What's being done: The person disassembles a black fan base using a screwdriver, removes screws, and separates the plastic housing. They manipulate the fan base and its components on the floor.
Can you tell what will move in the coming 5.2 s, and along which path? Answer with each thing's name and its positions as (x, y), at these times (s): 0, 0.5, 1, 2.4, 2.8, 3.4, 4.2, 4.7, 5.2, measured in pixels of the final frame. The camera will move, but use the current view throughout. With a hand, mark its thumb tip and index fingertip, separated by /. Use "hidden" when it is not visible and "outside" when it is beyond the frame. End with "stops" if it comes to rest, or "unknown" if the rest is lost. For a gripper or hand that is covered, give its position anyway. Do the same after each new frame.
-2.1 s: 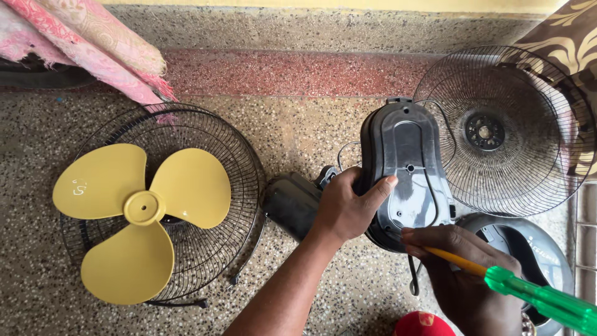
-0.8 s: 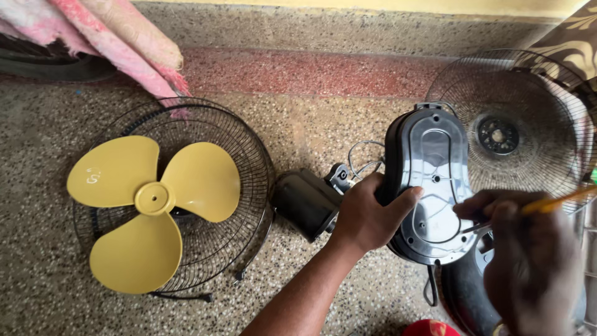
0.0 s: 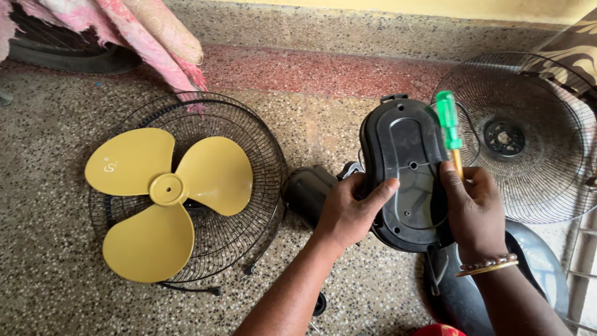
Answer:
black fan base with stand and motor: (410, 172) (401, 174) (379, 174) (372, 212) (376, 211) (374, 227) (372, 242) (375, 244) (388, 254)
green and yellow screwdriver: (454, 147) (448, 153) (421, 144) (416, 170) (421, 168) (415, 187) (411, 199) (414, 207) (423, 221)
left hand: (393, 183)/(386, 192) (255, 259)/(237, 236) (276, 298)/(263, 271) (367, 244)/(325, 196) (371, 243)/(331, 199) (367, 253)/(325, 211) (366, 264)/(323, 235) (367, 265)/(330, 235) (375, 284)/(348, 254)
right hand: (445, 166)/(444, 178) (435, 173)/(440, 179) (407, 169)/(427, 178) (403, 201)/(428, 211) (407, 203)/(431, 211) (402, 221)/(427, 224) (399, 240)/(426, 225) (400, 249)/(425, 229) (411, 256)/(430, 240)

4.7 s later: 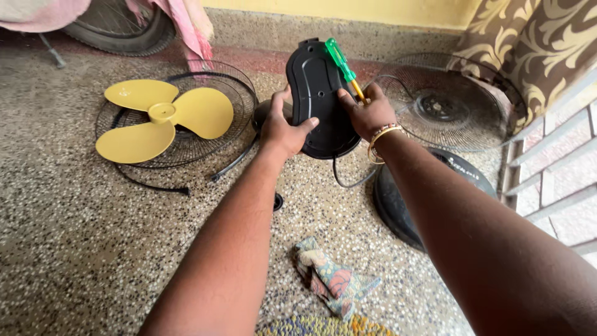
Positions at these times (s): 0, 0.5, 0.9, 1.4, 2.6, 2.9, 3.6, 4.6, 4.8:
black fan base with stand and motor: (322, 99) (332, 107) (322, 114) (289, 115) (304, 117) (307, 119) (300, 117) (303, 102) (304, 103)
green and yellow screwdriver: (353, 82) (356, 101) (342, 91) (348, 88) (321, 204) stops
left hand: (316, 121)/(288, 89) (321, 129)/(298, 88) (318, 122)/(300, 108) (284, 128)/(288, 131) (297, 139)/(297, 137) (299, 142)/(296, 136) (293, 136)/(292, 134) (291, 116)/(285, 114) (292, 117)/(286, 116)
right hand: (339, 93)/(361, 96) (350, 111)/(369, 115) (344, 111)/(362, 115) (374, 120)/(368, 126) (340, 232)/(342, 228) (335, 227)/(337, 224) (382, 216)/(379, 217) (370, 157)/(373, 151) (349, 151)/(351, 141)

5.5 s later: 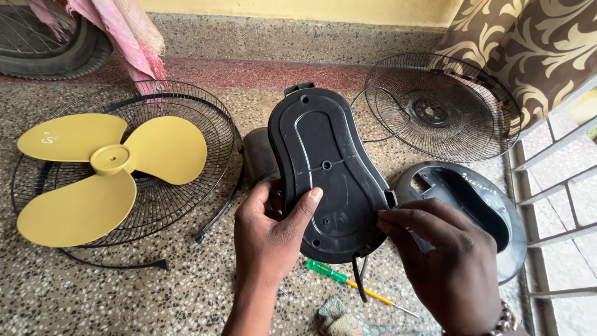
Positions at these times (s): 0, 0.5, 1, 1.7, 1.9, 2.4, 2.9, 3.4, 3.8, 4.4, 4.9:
green and yellow screwdriver: (356, 285) (356, 285) (356, 285) (359, 283) (379, 277) (550, 204) (517, 249) (507, 243) (505, 252) (494, 262) (508, 279)
right hand: (383, 228)/(386, 213) (384, 230)/(389, 216) (381, 236)/(382, 224) (378, 290)/(376, 283) (410, 281)/(412, 291) (522, 209)/(502, 203) (459, 233)/(451, 218) (444, 232)/(443, 213) (447, 235)/(440, 220) (432, 236)/(429, 223) (429, 242)/(425, 233)

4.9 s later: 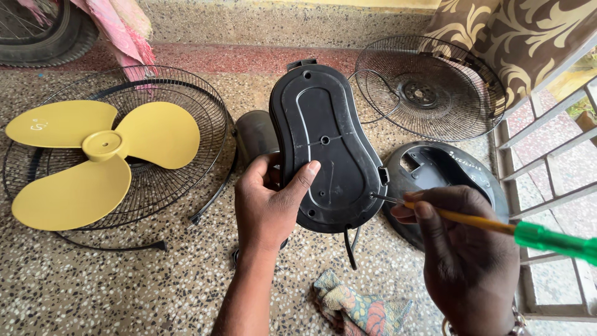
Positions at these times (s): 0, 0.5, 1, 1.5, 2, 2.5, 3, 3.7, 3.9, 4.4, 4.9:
black fan base with stand and motor: (326, 146) (326, 142) (328, 145) (332, 146) (340, 150) (328, 144) (324, 146) (404, 168) (416, 200) (413, 186) (408, 158)
green and yellow screwdriver: (493, 226) (499, 218) (492, 221) (493, 183) (486, 180) (513, 190) (379, 240) (372, 237) stops
small silver screw: (372, 195) (371, 192) (371, 195) (376, 195) (377, 207) (370, 197) (366, 200) hidden hidden hidden hidden
left hand: (314, 163)/(302, 158) (314, 161)/(302, 157) (315, 163)/(305, 157) (323, 163)/(308, 161) (320, 167)/(306, 163) (312, 161)/(299, 158) (308, 164)/(295, 159) (392, 207)/(351, 179) (407, 234)/(383, 212) (400, 230)/(389, 220) (401, 202)/(372, 175)
right hand: (420, 206)/(417, 199) (435, 199)/(427, 194) (423, 204)/(417, 200) (419, 181)/(423, 187) (421, 187)/(415, 197) (498, 188)/(471, 204) (382, 256)/(386, 258) (405, 221)/(387, 203) (381, 234)/(369, 224) (377, 218)/(371, 223) (370, 205)/(354, 205)

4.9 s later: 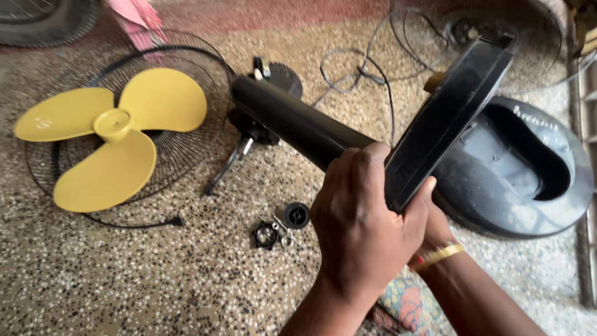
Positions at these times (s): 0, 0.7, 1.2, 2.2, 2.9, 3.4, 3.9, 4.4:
black fan base with stand and motor: (443, 121) (273, 85) (285, 96) (207, 49) (178, 9) outside (247, 1) (243, 7)
small silver screw: hidden hidden (430, 131) (301, 120) (294, 106) (290, 97) (295, 125) hidden
left hand: (428, 180)/(387, 149) (246, 119)/(252, 120) (256, 127)/(255, 130) (226, 146)/(181, 84) (187, 99)/(163, 57) (191, 80)/(177, 24) (207, 69)/(189, 15) (199, 74)/(189, 22)
right hand: (399, 178)/(380, 179) (420, 164)/(400, 151) (458, 142)/(448, 125) (299, 124)/(309, 107) (311, 104)/(308, 77) (313, 109)/(303, 85) (314, 142)/(303, 113) (307, 150)/(285, 133)

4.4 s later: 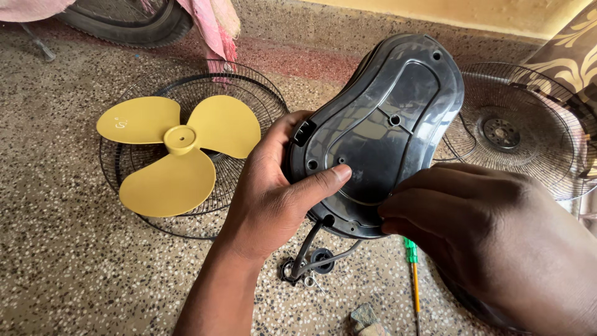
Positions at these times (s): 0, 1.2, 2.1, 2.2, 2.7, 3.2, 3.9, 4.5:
black fan base with stand and motor: (384, 133) (379, 134) (382, 139) (385, 141) (395, 148) (414, 157) (439, 171) (439, 189)
small silver screw: hidden hidden (394, 223) (401, 222) (415, 230) (429, 238) (447, 248) (444, 257)
left hand: (343, 172)/(331, 120) (341, 177)/(327, 126) (346, 183)/(338, 139) (349, 186)/(336, 144) (366, 190)/(353, 150) (384, 200)/(368, 160) (406, 207)/(388, 165) (415, 220)/(396, 180)
right hand: (401, 242)/(384, 221) (390, 252)/(387, 218) (387, 253)/(412, 209) (387, 250)/(416, 215) (398, 259)/(414, 227) (402, 284)/(422, 237) (423, 304)/(484, 223) (492, 233)/(467, 222)

